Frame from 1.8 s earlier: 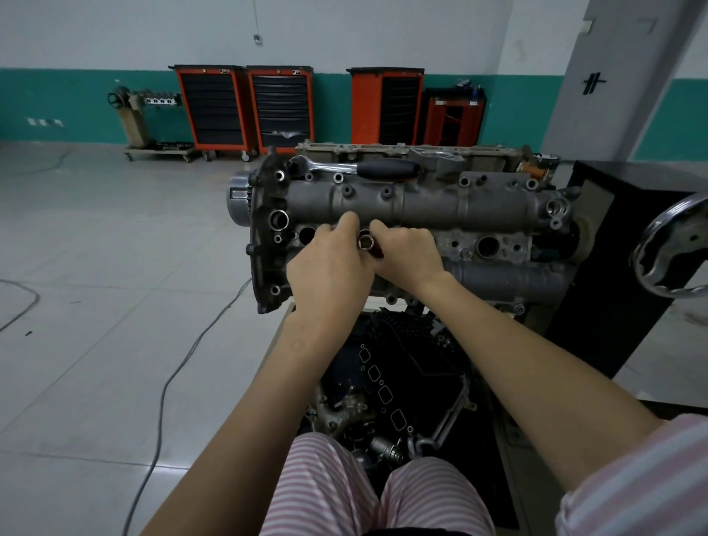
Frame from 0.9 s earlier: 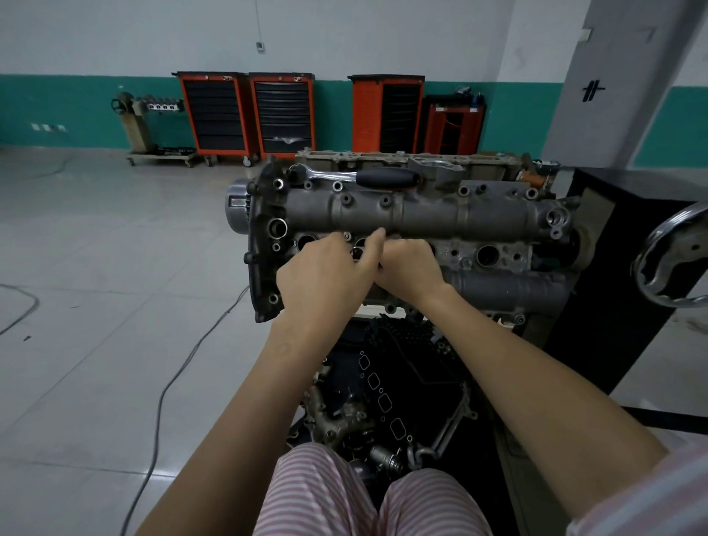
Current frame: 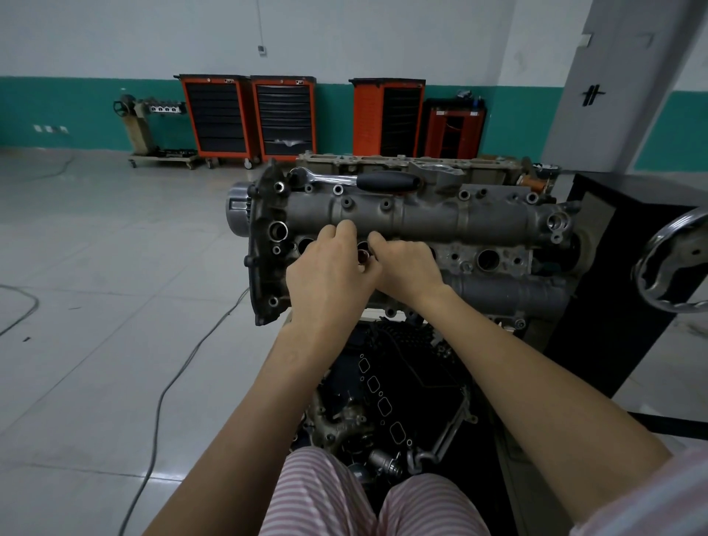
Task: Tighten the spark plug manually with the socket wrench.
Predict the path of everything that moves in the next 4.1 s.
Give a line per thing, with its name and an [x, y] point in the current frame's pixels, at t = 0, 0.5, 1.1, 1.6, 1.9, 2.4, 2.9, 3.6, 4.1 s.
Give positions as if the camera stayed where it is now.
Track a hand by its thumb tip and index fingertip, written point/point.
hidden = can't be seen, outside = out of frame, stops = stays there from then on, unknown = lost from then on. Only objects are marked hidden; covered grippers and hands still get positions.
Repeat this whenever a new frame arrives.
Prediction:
left hand: [367, 245]/[347, 247] [374, 226]/[352, 276] [378, 239]/[343, 251] [378, 246]/[349, 256] [366, 239]/[346, 276] [365, 236]/[346, 267] [372, 235]/[344, 269] [373, 238]/[348, 274] [377, 242]/[348, 269]
right hand: [367, 255]/[377, 245] [362, 253]/[376, 254] [368, 260]/[382, 263] stops

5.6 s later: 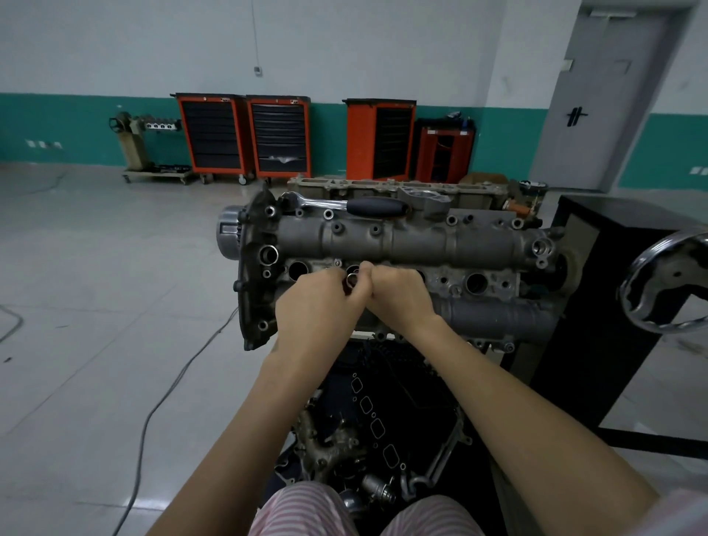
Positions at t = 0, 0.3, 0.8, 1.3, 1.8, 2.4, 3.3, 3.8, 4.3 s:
left hand: [363, 261]/[341, 301] [364, 271]/[342, 281] [361, 262]/[336, 290] [367, 267]/[339, 295] [365, 268]/[337, 298] [363, 271]/[336, 300] [352, 268]/[327, 278] [352, 265]/[331, 287] [359, 265]/[333, 291]

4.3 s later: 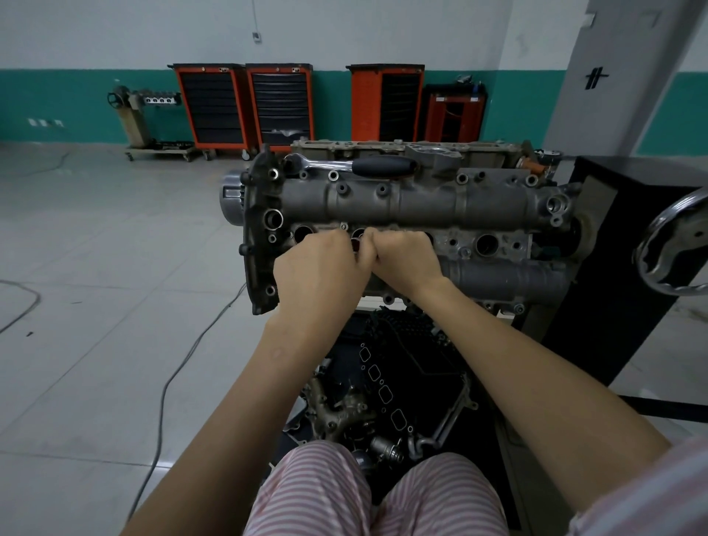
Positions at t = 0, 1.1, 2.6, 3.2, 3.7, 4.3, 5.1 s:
chrome spark plug socket with extension: [356, 244] [352, 239] [441, 253] [435, 254] [439, 246] [436, 252] [432, 250]
left hand: [366, 224]/[339, 253] [325, 214]/[310, 269] [476, 225]/[427, 273] [458, 246]/[423, 249] [454, 241]/[428, 241] [450, 242]/[423, 243] [452, 231]/[419, 264]
right hand: [367, 239]/[378, 253] [344, 242]/[371, 240] [435, 240]/[436, 244] [430, 251]/[439, 256] [425, 241]/[435, 240] [428, 248]/[435, 244] [431, 242]/[441, 253]

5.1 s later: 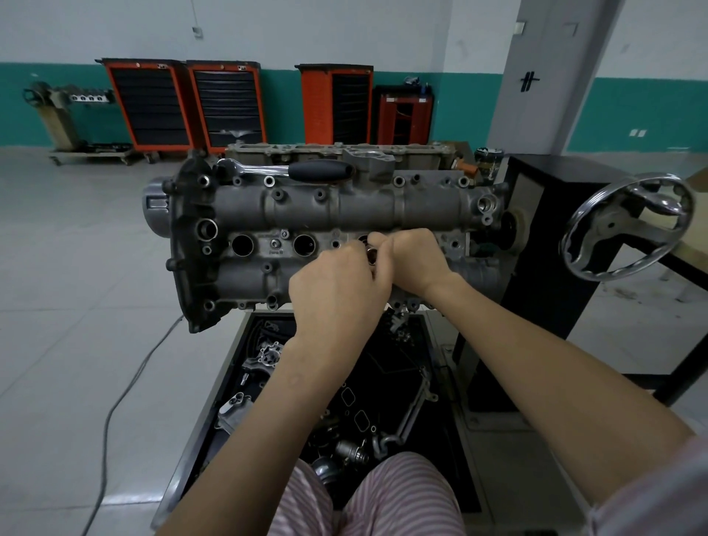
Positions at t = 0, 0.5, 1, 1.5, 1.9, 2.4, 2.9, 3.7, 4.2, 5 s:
left hand: [387, 236]/[357, 270] [388, 237]/[357, 274] [389, 241]/[357, 278] [392, 241]/[359, 264] [387, 247]/[356, 253] [380, 249]/[357, 247] [374, 254]/[367, 250] [381, 239]/[351, 253] [378, 246]/[353, 244] [374, 248]/[347, 253]
right hand: [372, 246]/[384, 256] [371, 251]/[384, 257] [370, 247]/[383, 254] [369, 248]/[381, 254] [369, 258]/[383, 253] [371, 249]/[379, 246] [365, 250]/[381, 251] [369, 250]/[383, 248] [366, 253]/[372, 238] [372, 256]/[382, 255]

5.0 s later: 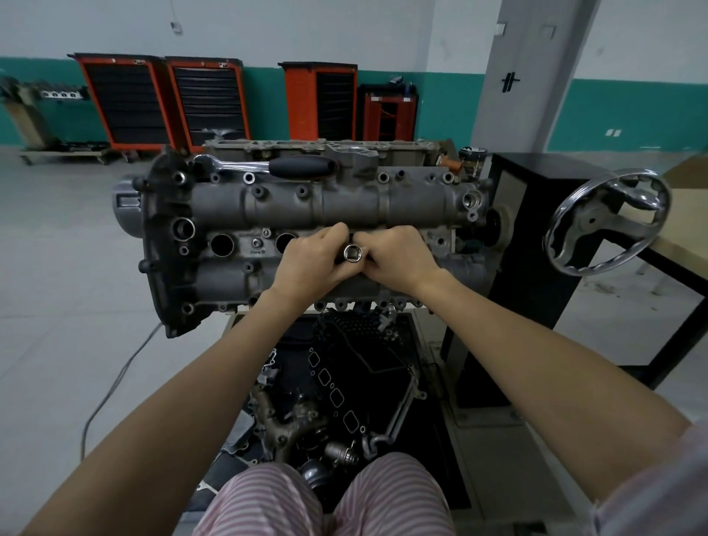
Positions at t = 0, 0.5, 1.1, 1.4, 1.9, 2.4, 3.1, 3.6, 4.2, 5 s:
right hand: [358, 254]/[368, 252] [353, 251]/[362, 245] [354, 247]/[358, 239] [355, 248]/[368, 248] [349, 252]/[363, 241] [358, 251]/[363, 248] [357, 249]/[367, 248] [353, 245]/[362, 237] [351, 246]/[359, 232] [359, 252]/[369, 251]

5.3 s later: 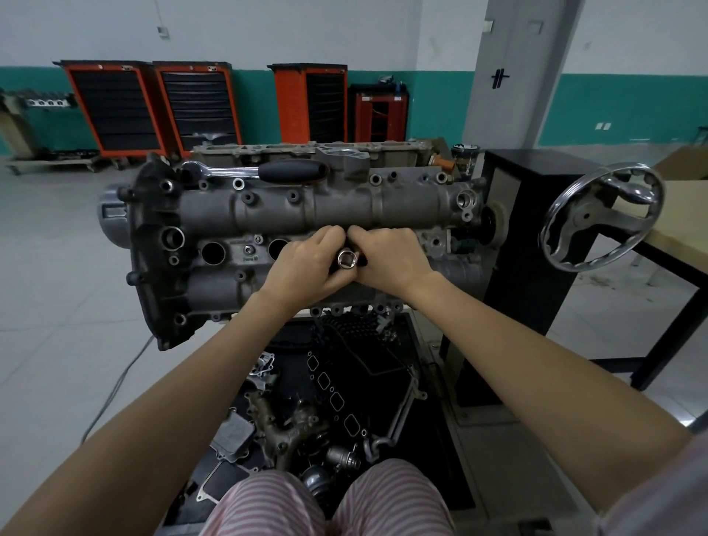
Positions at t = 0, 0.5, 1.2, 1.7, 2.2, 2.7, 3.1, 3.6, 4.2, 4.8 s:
right hand: [347, 254]/[359, 244] [352, 255]/[364, 256] [346, 250]/[357, 245] [352, 257]/[362, 260] [348, 250]/[352, 245] [345, 251]/[356, 237] [354, 260]/[362, 258] [351, 254]/[355, 240] [353, 254]/[358, 249] [356, 256]/[361, 243]

